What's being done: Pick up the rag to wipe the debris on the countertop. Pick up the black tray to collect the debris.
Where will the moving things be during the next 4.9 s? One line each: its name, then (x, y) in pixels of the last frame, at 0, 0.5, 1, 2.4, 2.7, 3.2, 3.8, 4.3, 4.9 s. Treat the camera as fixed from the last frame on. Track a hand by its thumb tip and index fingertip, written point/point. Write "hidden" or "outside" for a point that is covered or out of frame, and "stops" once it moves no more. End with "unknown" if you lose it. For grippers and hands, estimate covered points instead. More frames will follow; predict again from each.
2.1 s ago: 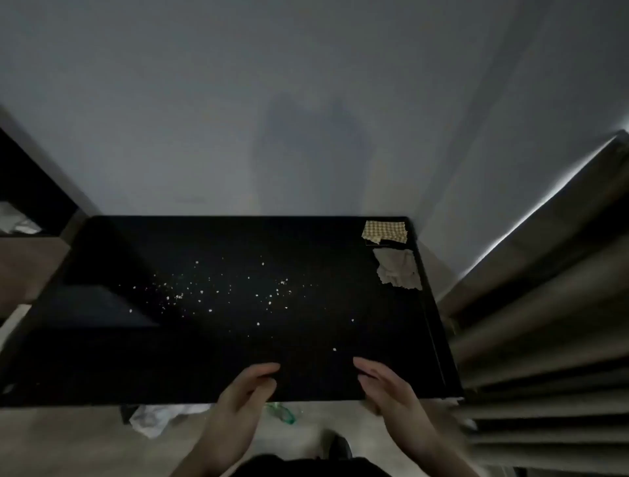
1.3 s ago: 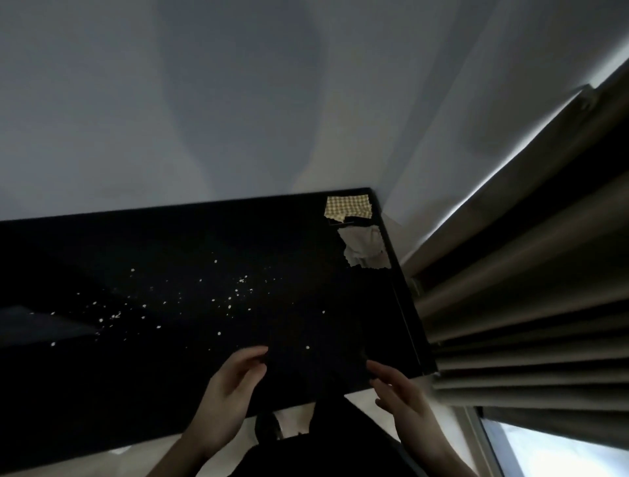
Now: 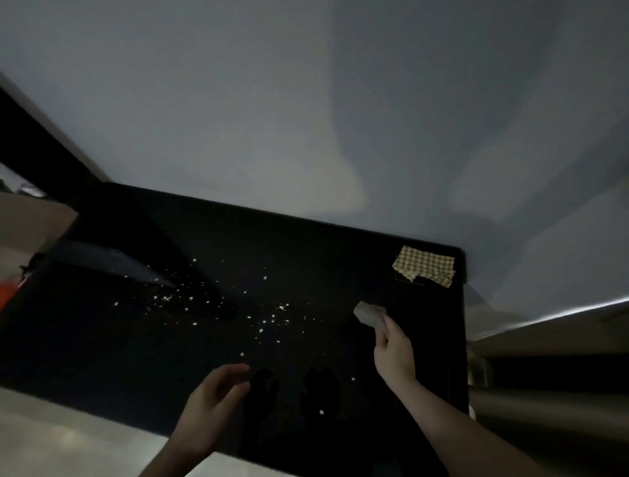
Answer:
gray cleaning rag: (371, 315) (210, 417) (97, 416) (6, 275) (62, 271) (54, 270) (62, 272) outside (40, 339)
black square tray-like bin: hidden hidden hidden (65, 289) (65, 289) (86, 295) (73, 304) outside outside
left hand: (246, 392)/(251, 376) outside outside outside (50, 304)/(52, 302) (70, 306)/(63, 300) (49, 318)/(54, 318) outside outside
right hand: (378, 330)/(377, 312) (197, 436)/(199, 410) (68, 441)/(80, 414) outside (42, 281)/(56, 262) (31, 279)/(51, 262) (43, 283)/(55, 263) outside (19, 356)/(35, 333)

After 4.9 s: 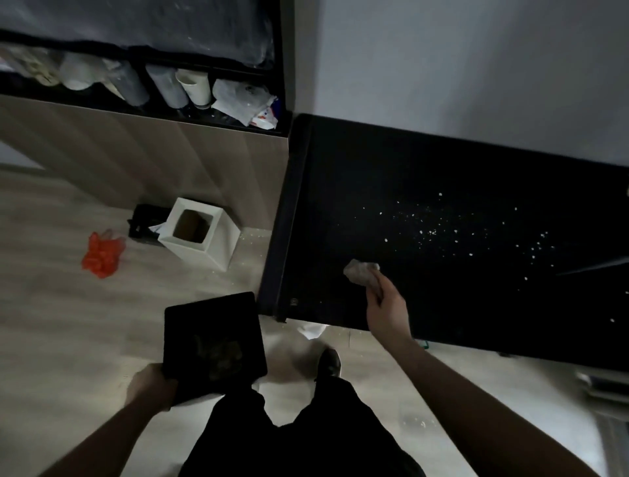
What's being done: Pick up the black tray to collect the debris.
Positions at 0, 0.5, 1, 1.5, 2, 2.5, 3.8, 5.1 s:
gray cleaning rag: (363, 274) (404, 224) (359, 263) (330, 321) (386, 200) (318, 284) (340, 353) (381, 318)
black square tray-like bin: (214, 347) (272, 375) (309, 357) (311, 361) (315, 359) (316, 358) (314, 367) (371, 362)
left hand: (168, 389)/(171, 388) (225, 405)/(227, 406) (265, 379)/(268, 374) (267, 386)/(271, 383) (271, 386)/(269, 388) (272, 388)/(273, 392) (274, 387)/(276, 391) (332, 384)/(335, 390)
right hand: (370, 289)/(371, 267) (414, 236)/(411, 218) (367, 280)/(360, 259) (350, 326)/(334, 304) (394, 213)/(389, 194) (330, 302)/(311, 286) (360, 361)/(342, 341) (398, 333)/(376, 315)

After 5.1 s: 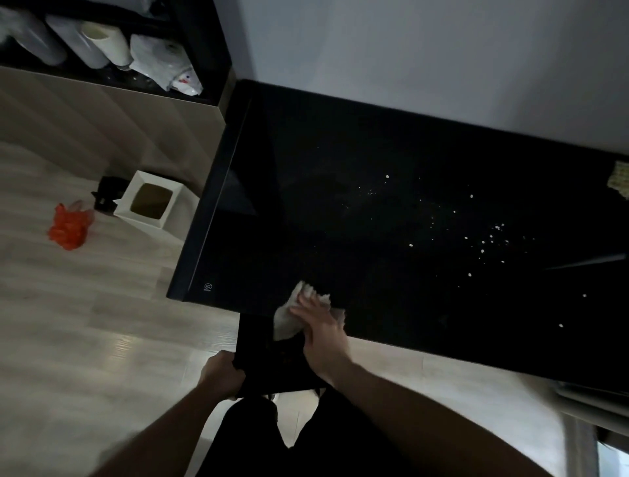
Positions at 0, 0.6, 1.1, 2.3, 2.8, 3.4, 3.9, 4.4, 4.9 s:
gray cleaning rag: (294, 310) (366, 183) (342, 196) (346, 158) (284, 199) (338, 282) (417, 171) (303, 263) (399, 234)
black square tray-like bin: (275, 356) (280, 354) (275, 347) (271, 346) (274, 342) (302, 355) (312, 354) (311, 351) (307, 357)
left hand: (235, 375)/(239, 382) (227, 369)/(231, 373) (227, 360)/(229, 367) (225, 356)/(224, 361) (228, 360)/(229, 365) (259, 374)/(261, 381) (270, 373)/(269, 377) (268, 369)/(269, 376) (261, 366)/(263, 371)
right hand: (311, 326)/(290, 306) (380, 204)/(376, 174) (346, 219)/(348, 195) (348, 172)/(352, 152) (294, 216)/(284, 201) (358, 294)/(342, 273) (416, 185)/(421, 165) (320, 277)/(302, 260) (411, 251)/(401, 228)

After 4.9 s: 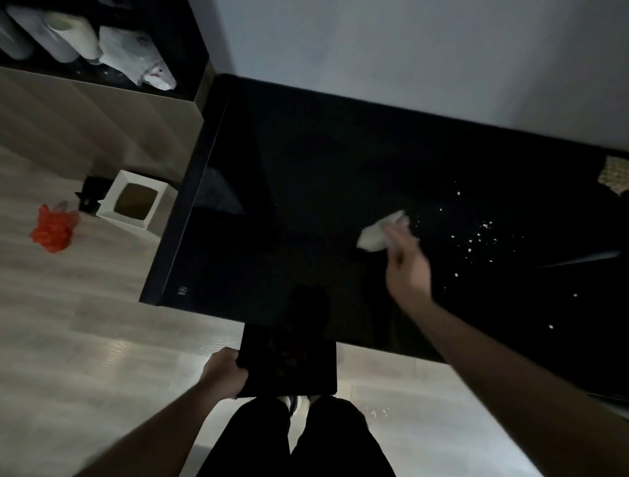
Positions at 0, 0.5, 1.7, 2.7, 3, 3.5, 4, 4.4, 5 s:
gray cleaning rag: (381, 233) (341, 277) (260, 328) (266, 339) (326, 368) (445, 345) (483, 261) (411, 314) (565, 304)
black square tray-like bin: (288, 362) (281, 362) (250, 370) (258, 375) (285, 381) (322, 390) (369, 383) (387, 389) (406, 391)
left hand: (239, 373)/(241, 378) (232, 369)/(234, 377) (218, 379)/(225, 382) (221, 383)/(225, 387) (235, 391)/(238, 399) (273, 397)/(275, 405) (324, 403)/(326, 409) (348, 407)/(344, 406) (364, 401)/(364, 400)
right hand: (394, 251)/(383, 227) (352, 302)/(341, 275) (278, 341)/(258, 322) (285, 345)/(265, 329) (347, 384)/(332, 354) (456, 362)/(448, 346) (494, 272)/(490, 251) (427, 337)/(411, 311) (579, 329)/(577, 299)

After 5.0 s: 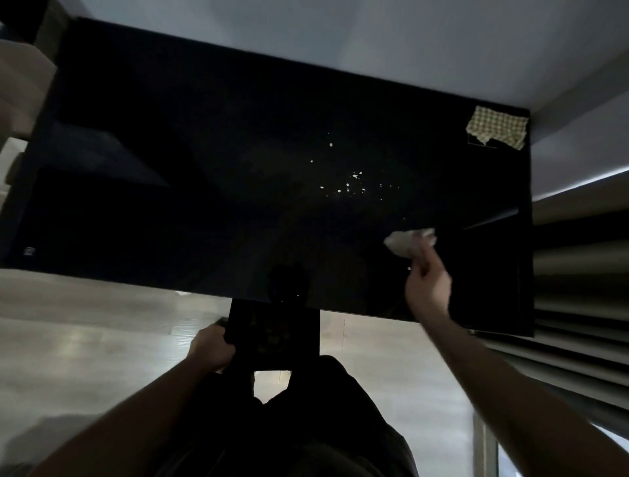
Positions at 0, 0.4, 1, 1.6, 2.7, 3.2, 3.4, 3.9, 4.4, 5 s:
gray cleaning rag: (408, 243) (413, 247) (308, 258) (317, 202) (322, 136) (261, 309) (298, 246) (338, 176) (266, 307) (406, 167)
black square tray-like bin: (274, 336) (274, 337) (276, 335) (274, 334) (268, 331) (262, 349) (273, 333) (275, 333) (269, 343) (279, 335)
right hand: (418, 265)/(418, 237) (414, 274)/(415, 246) (324, 276)/(312, 250) (324, 221)/(316, 200) (328, 154)/(324, 132) (282, 313)/(259, 303) (320, 259)/(303, 240) (347, 199)/(340, 175) (292, 312)/(269, 296) (411, 184)/(410, 164)

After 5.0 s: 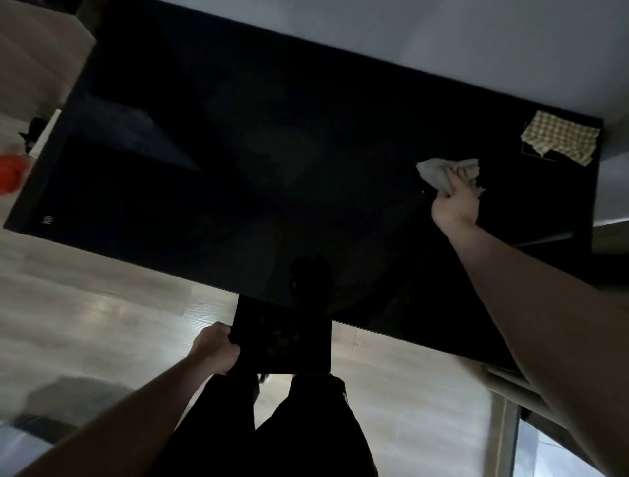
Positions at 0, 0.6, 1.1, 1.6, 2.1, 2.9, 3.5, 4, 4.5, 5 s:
gray cleaning rag: (444, 173) (284, 323) (457, 256) (537, 209) (383, 135) (309, 332) (461, 221) (311, 305) (275, 284) (425, 305)
black square tray-like bin: (281, 339) (269, 355) (301, 347) (325, 345) (321, 336) (306, 359) (337, 346) (316, 348) (291, 344) (314, 352)
left hand: (230, 349)/(233, 352) (232, 344)/(241, 349) (246, 348)/(251, 354) (275, 355)/(280, 361) (275, 351)/(280, 352) (273, 353)/(275, 358) (292, 360)/(290, 360) (278, 367)/(279, 366) (244, 370)/(251, 368) (262, 372)/(266, 379)
right hand: (447, 193)/(449, 170) (306, 347)/(287, 317) (469, 283)/(470, 253) (519, 225)/(541, 209) (380, 157)/(384, 129) (335, 338)/(311, 320) (465, 246)/(462, 218) (337, 314)/(313, 295) (302, 299)/(277, 279) (447, 328)/(431, 296)

